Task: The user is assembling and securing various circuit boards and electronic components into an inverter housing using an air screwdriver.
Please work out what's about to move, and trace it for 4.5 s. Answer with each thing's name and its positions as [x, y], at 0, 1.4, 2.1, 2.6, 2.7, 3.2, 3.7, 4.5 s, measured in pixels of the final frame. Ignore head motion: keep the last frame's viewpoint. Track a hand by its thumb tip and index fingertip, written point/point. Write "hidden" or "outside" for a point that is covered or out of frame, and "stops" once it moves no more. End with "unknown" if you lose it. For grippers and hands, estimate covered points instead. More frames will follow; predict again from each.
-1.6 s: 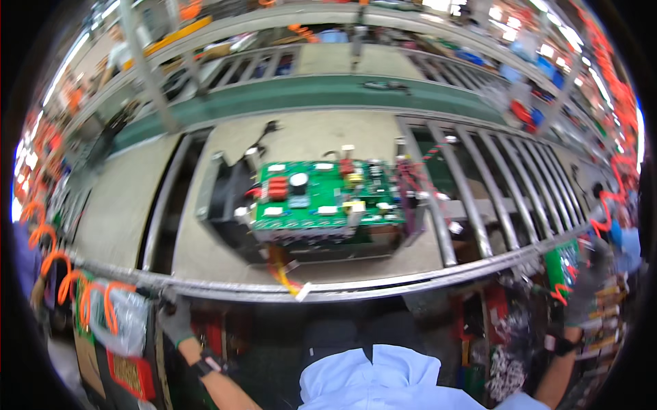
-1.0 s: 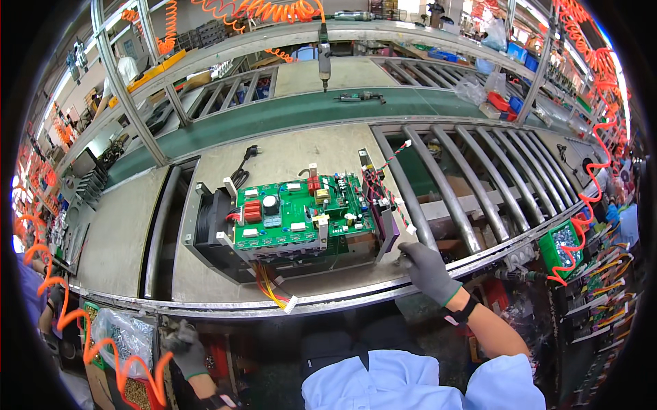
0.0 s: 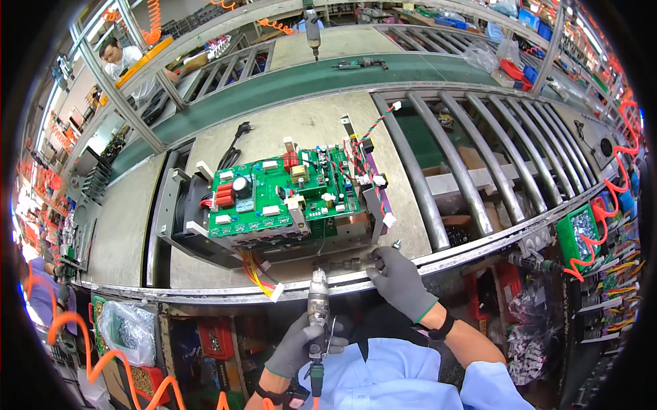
air screwdriver with angled head: [318, 311] [331, 309] [346, 278] [350, 276] [349, 277] [345, 280] [333, 287] [328, 309]
small silver bolt: [396, 244] [396, 244] [396, 244] [396, 244] [396, 244] [396, 244] [396, 244] [374, 259]
left hand: [320, 328]/[330, 315] [346, 323]/[348, 310] [363, 292]/[360, 283] [366, 290]/[363, 281] [367, 289]/[364, 280] [364, 286]/[361, 285] [347, 283]/[352, 287] [341, 324]/[345, 319]
right hand: [371, 267]/[376, 256] [379, 244]/[394, 239] [382, 212]/[399, 193] [378, 208]/[401, 190] [379, 209]/[401, 191] [381, 215]/[394, 200] [409, 226]/[415, 203] [384, 263]/[378, 254]

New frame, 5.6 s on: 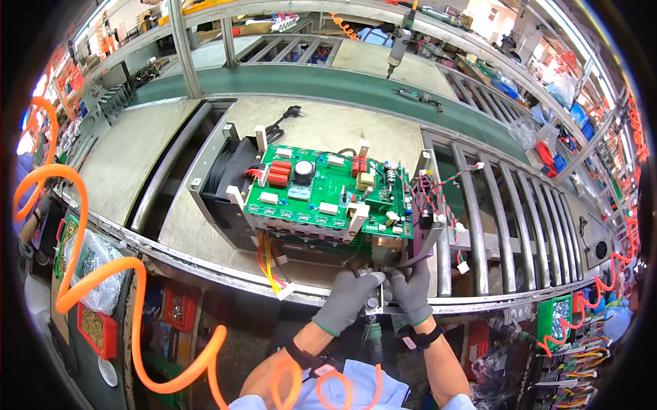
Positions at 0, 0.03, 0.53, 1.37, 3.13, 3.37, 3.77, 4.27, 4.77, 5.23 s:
air screwdriver with angled head: [374, 297] [372, 298] [365, 294] [359, 292] [131, 254] [124, 260] hidden hidden hidden hidden
left hand: [380, 275]/[385, 280] [380, 274]/[386, 280] [373, 269]/[379, 277] [370, 263]/[377, 266] [128, 250]/[130, 245] [131, 261]/[137, 257] [175, 235]/[178, 229] [185, 214]/[185, 208] [198, 222]/[193, 216] [203, 260]/[192, 251]
right hand: [395, 269]/[403, 256] [394, 270]/[402, 256] [388, 269]/[397, 254] [386, 263]/[397, 244] [479, 300]/[490, 284] [406, 287]/[409, 267] [382, 285]/[387, 273] [392, 284]/[397, 278] [386, 282]/[391, 280] [410, 350]/[412, 343]

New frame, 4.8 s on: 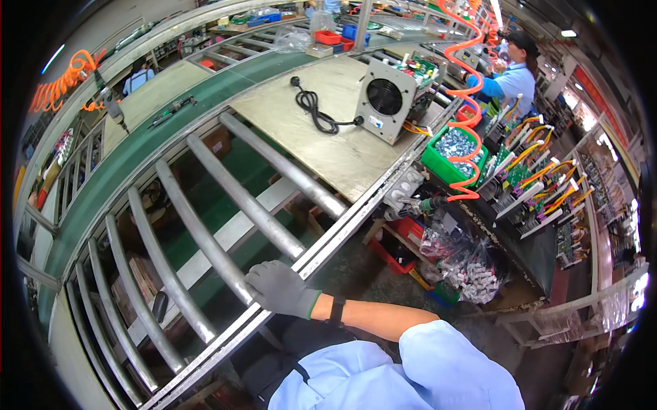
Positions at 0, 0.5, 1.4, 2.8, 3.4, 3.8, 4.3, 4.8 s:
crumpled clear plastic bag of parts: [452, 241] [452, 241] [430, 236] [382, 278] [391, 295] [399, 286] [403, 280] [391, 276]
black sleeving strips: hidden hidden hidden [396, 344] [494, 272] hidden hidden hidden
left hand: [138, 371]/[133, 369] [160, 393]/[153, 394] [299, 328]/[293, 315] [335, 282]/[347, 278] [300, 304]/[312, 300] [312, 324]/[308, 303] [318, 343]/[317, 327] [296, 335]/[294, 322]
right hand: [252, 290]/[253, 284] [350, 301]/[345, 294] [412, 251]/[410, 249] [399, 353]/[409, 351] [485, 284]/[485, 287] [493, 263]/[497, 264] [485, 254]/[493, 253] [493, 256]/[499, 253]

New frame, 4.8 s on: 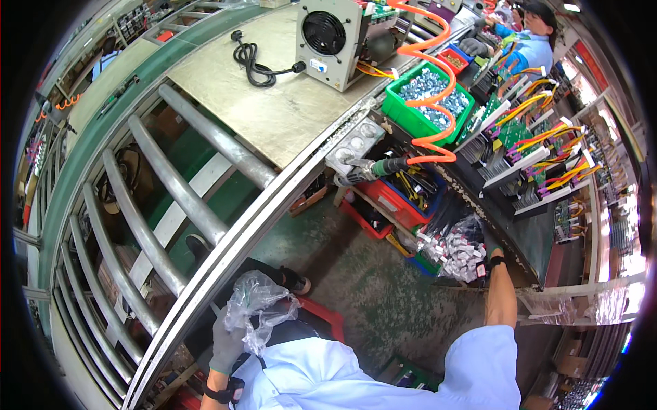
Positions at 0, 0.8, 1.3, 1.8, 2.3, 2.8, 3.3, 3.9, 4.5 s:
crumpled clear plastic bag of parts: [259, 305] [264, 305] [262, 304] [342, 280] [390, 227] [398, 235] [396, 241] [383, 242] [367, 244]
clear bag of white-connector cables: [457, 251] [421, 201] [419, 199] [407, 195] [416, 187] [411, 185] [412, 196] stops
black sleeving strips: hidden hidden [434, 179] [440, 200] [416, 200] [422, 203] [448, 224] [409, 198] [420, 214]
left hand: [245, 321]/[244, 306] [251, 323]/[250, 307] [250, 321]/[248, 309] [348, 262]/[339, 262] [393, 208]/[400, 186] [403, 214]/[407, 205] [385, 209]/[386, 207] [391, 212]/[389, 199] [367, 213]/[369, 218]
right hand: [491, 223]/[498, 220] [449, 183]/[458, 176] [444, 173]/[455, 172] [433, 204]/[434, 205] [412, 208]/[418, 203] [417, 212]/[420, 214] [440, 222]/[442, 223] [403, 221]/[400, 216] [411, 222]/[410, 207]

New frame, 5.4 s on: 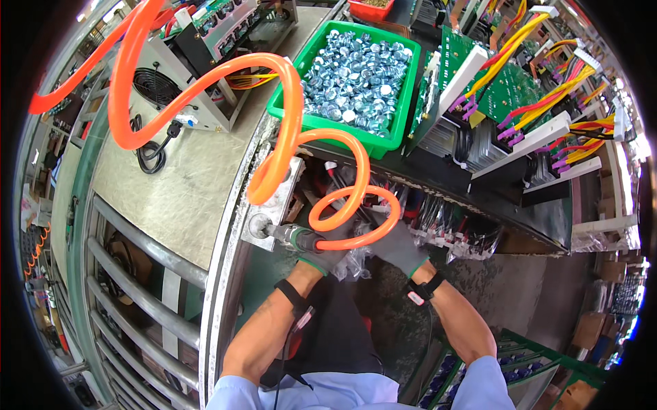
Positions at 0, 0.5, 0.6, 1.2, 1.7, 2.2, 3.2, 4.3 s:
crumpled clear plastic bag of parts: [352, 262] [334, 266] [353, 267] [346, 268] [340, 250] [348, 243] [337, 230] [342, 239]
clear bag of white-connector cables: [364, 200] [379, 213] [379, 214] [375, 210] [362, 209] [373, 219] [353, 196] [342, 191]
black sleeving strips: [368, 215] [434, 213] [432, 211] [424, 219] hidden hidden hidden hidden
left hand: [351, 229]/[355, 219] [347, 227]/[348, 219] [348, 229]/[349, 220] [337, 232]/[338, 217] [329, 243]/[331, 237] [335, 222]/[336, 215] [319, 234]/[318, 225] [323, 245]/[321, 235]
right hand: [367, 229]/[371, 212] [427, 218]/[426, 212] [431, 218]/[432, 209] [421, 224]/[426, 211] [387, 187]/[378, 172] [409, 200]/[410, 194] [379, 224]/[385, 220] [377, 216]/[385, 193]

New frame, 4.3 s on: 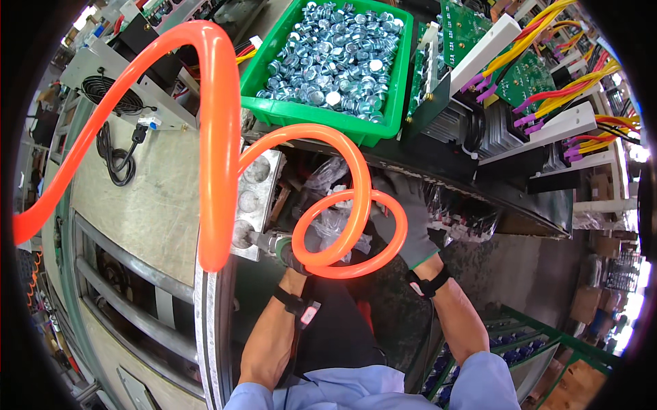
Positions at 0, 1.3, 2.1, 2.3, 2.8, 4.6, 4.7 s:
beige pallet board: [123, 364] [123, 364] [123, 364] [123, 364] [123, 364] outside outside
metal inverter chassis with power cord: [138, 392] [138, 392] [138, 392] [138, 392] [138, 392] [151, 393] [152, 394]
left hand: [317, 235]/[314, 225] outside unknown
right hand: [374, 204]/[381, 179] [229, 379]/[224, 380] outside outside/[201, 397] [223, 409]/[210, 395] outside outside

